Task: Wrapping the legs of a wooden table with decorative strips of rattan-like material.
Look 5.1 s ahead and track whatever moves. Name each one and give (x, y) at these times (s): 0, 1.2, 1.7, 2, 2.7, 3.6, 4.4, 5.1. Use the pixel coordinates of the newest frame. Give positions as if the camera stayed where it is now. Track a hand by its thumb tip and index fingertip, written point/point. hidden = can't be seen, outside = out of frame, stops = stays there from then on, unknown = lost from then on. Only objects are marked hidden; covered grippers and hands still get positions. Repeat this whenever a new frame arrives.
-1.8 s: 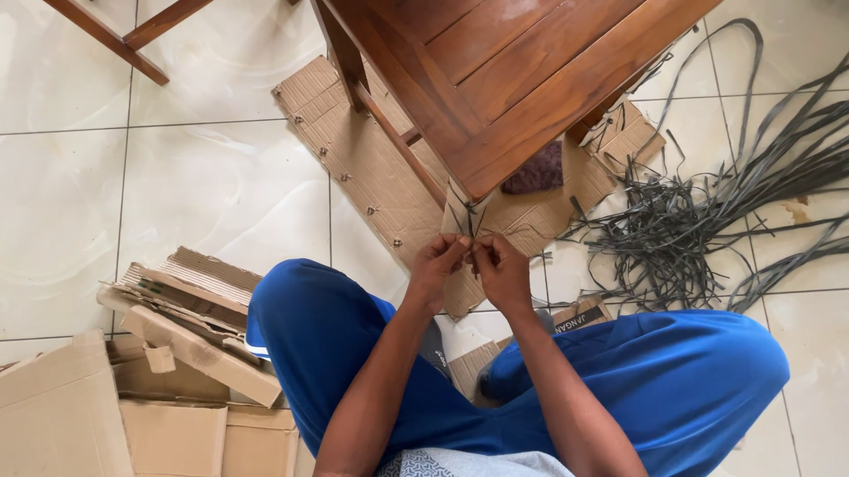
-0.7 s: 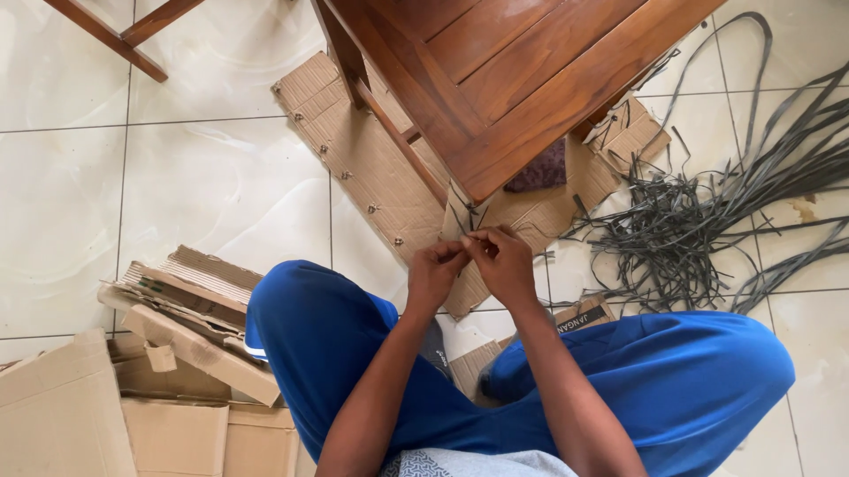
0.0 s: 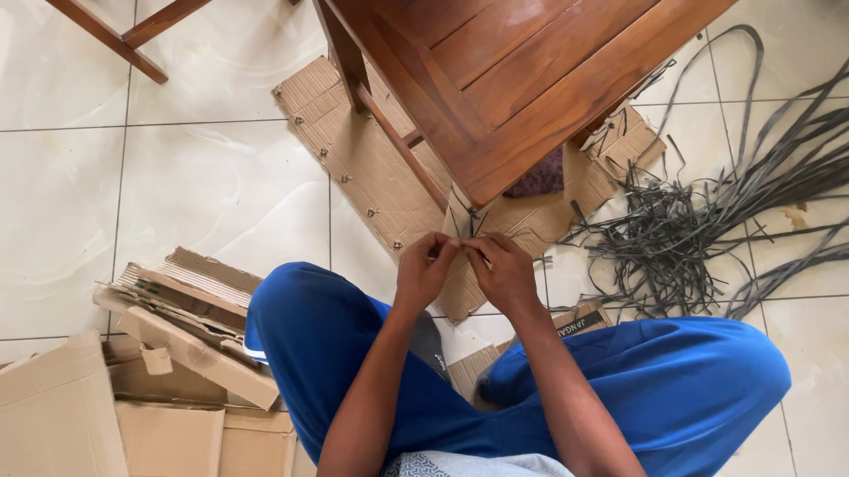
left hand: (458, 242)/(456, 250) (458, 250)/(459, 243) (445, 237)/(443, 231) (435, 230)/(434, 226) (435, 243)/(439, 239) (454, 249)/(458, 243) (455, 233)/(457, 233) (455, 232)/(460, 234)
right hand: (468, 247)/(462, 244) (470, 251)/(462, 245) (491, 236)/(481, 234) (486, 238)/(479, 236) (490, 231)/(485, 224) (467, 240)/(459, 231) (468, 236)/(475, 232) (462, 239)/(462, 230)

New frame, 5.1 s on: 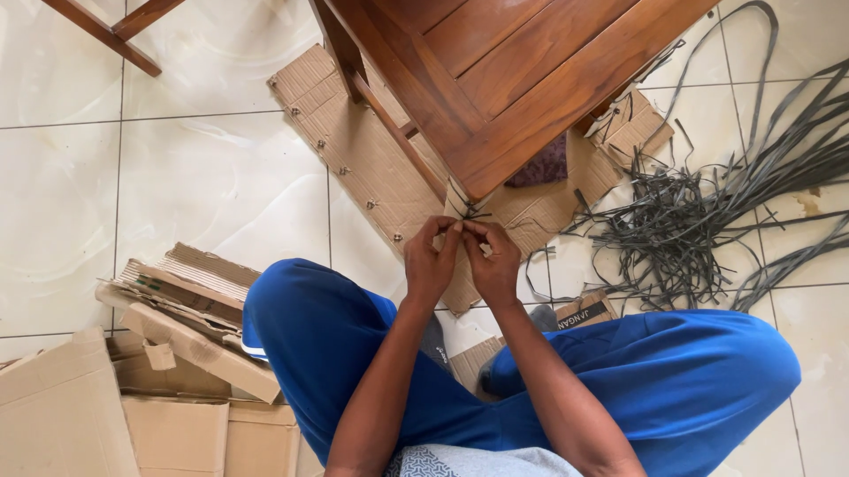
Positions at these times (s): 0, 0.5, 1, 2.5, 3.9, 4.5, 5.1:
black tying strip: hidden hidden hidden hidden (518, 264) (514, 274) (520, 243)
left hand: (455, 225)/(461, 226) (456, 229)/(459, 221) (453, 220)/(456, 213) (466, 235)/(453, 236) (514, 268)/(509, 263) (514, 271)/(509, 271) (466, 240)/(460, 242)
right hand: (463, 232)/(463, 223) (467, 230)/(462, 225) (466, 232)/(467, 226) (491, 254)/(490, 244) (523, 290)/(518, 276) (528, 275)/(528, 271) (532, 224)/(530, 219)

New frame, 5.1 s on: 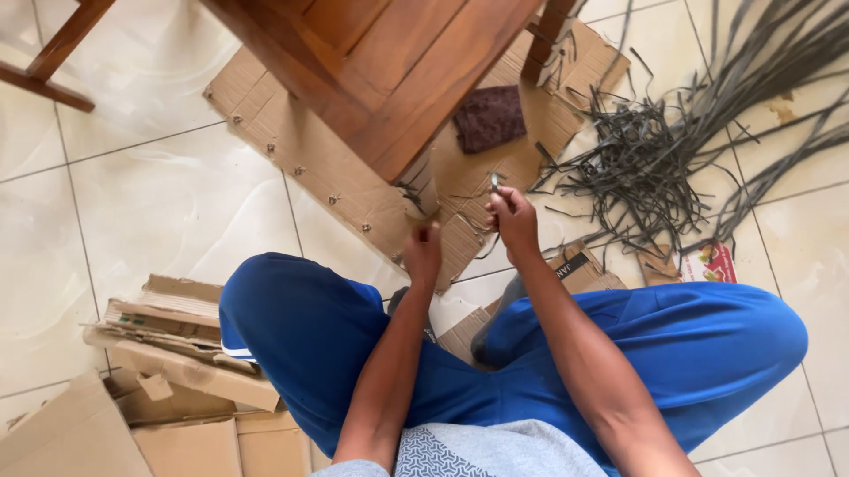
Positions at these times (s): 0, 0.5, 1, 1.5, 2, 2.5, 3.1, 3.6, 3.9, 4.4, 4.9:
black tying strip: (488, 219) (416, 179) (420, 184) (427, 199) (430, 219) (427, 237) (430, 237) (422, 220) (417, 219) (419, 216) (420, 210)
left hand: (436, 226)/(431, 229) (390, 177)/(392, 156) (393, 199)/(395, 199) (418, 219)/(417, 213) (431, 220)/(429, 221) (434, 225)/(431, 225) (432, 233)/(432, 226) (424, 235)/(428, 228) (419, 233)/(419, 234) (414, 213)/(418, 213) (416, 216)/(417, 214)
right hand: (494, 197)/(491, 192) (446, 169)/(442, 166) (449, 183)/(457, 186) (454, 213)/(454, 214) (434, 236)/(431, 235) (435, 242)/(432, 245) (426, 221)/(431, 218) (427, 225)/(420, 221) (426, 228)/(415, 220) (425, 222)/(422, 220) (426, 221)/(428, 218)

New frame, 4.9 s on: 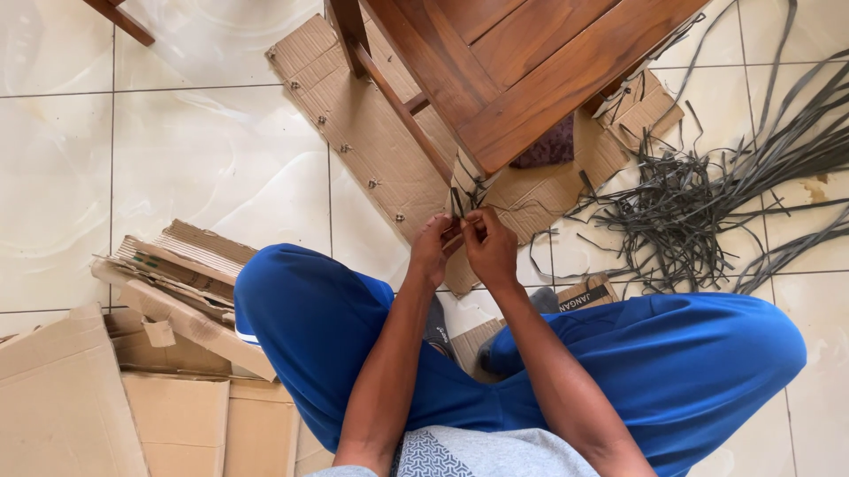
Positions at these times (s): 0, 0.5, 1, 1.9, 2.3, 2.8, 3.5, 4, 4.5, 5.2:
left hand: (452, 216)/(453, 214) (455, 231)/(454, 219) (442, 219)/(440, 217) (436, 224)/(454, 209) (439, 230)/(459, 213) (456, 224)/(456, 222) (453, 210)/(453, 211) stops
right hand: (465, 224)/(468, 221) (464, 229)/(457, 222) (486, 215)/(480, 209) (490, 224)/(480, 212) (468, 223)/(466, 213) (465, 217)/(458, 210) stops

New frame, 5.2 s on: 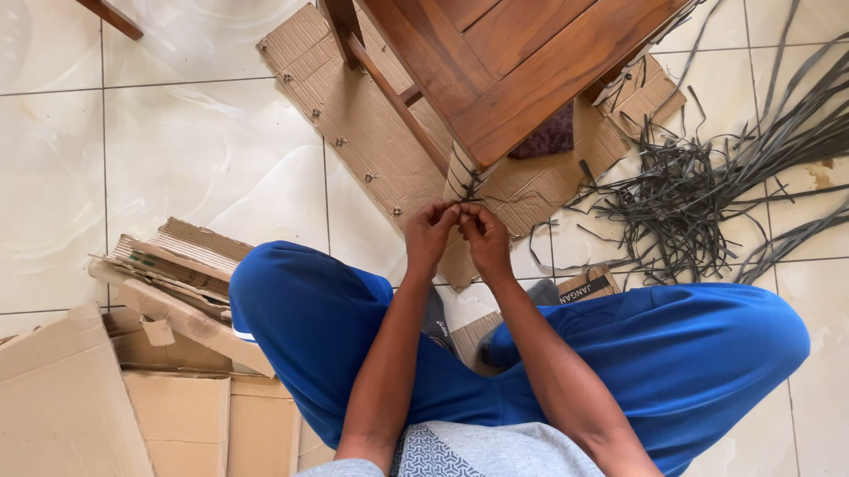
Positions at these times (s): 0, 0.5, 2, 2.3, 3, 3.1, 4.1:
left hand: (458, 209)/(458, 205) (448, 196)/(445, 195) (440, 203)/(453, 196) (440, 210)/(449, 204) (451, 200)/(453, 203) stops
right hand: (462, 217)/(458, 208) (463, 220)/(463, 213) (483, 208)/(477, 202) (474, 215)/(471, 203) (465, 216)/(459, 206) (463, 216)/(459, 207) (465, 211)/(465, 204)

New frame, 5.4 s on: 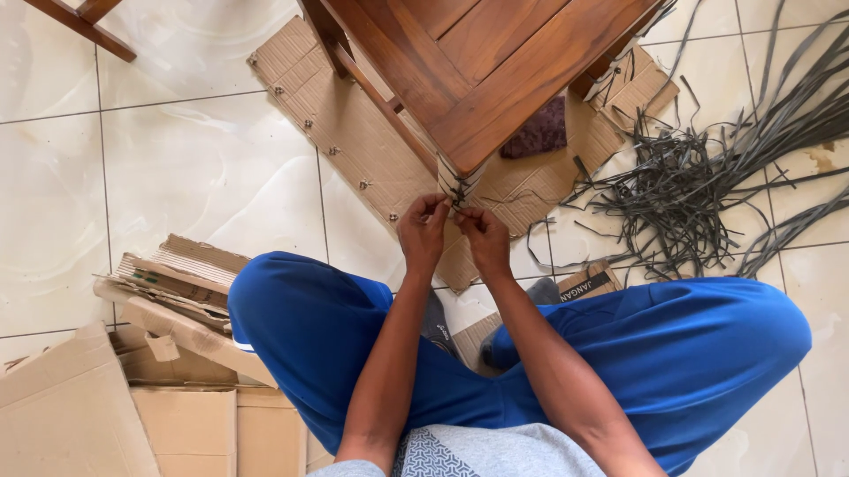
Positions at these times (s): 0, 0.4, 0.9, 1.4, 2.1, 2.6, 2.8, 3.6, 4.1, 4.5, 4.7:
black tying strip: (529, 237) (529, 237) (529, 237) (529, 237) (529, 237) (529, 237) (531, 261) (504, 250) (525, 265) (466, 182) (463, 183)
left hand: (449, 202)/(447, 199) (450, 204)/(449, 202) (450, 205)/(450, 201) (451, 213)/(448, 203) (483, 243)/(473, 234) (509, 260)/(502, 254) (512, 258)/(504, 254) (504, 244)/(502, 249) (431, 222)/(431, 225) (434, 184)/(442, 157) (440, 183)/(451, 167)
right hand: (456, 218)/(459, 214) (454, 217)/(458, 217) (456, 227)/(458, 224) (453, 239)/(453, 233) (497, 251)/(498, 246) (525, 279)/(530, 262) (520, 271)/(515, 260) (510, 261)/(512, 266) (547, 224)/(545, 233) (486, 173)/(491, 176) (481, 169)/(487, 173)

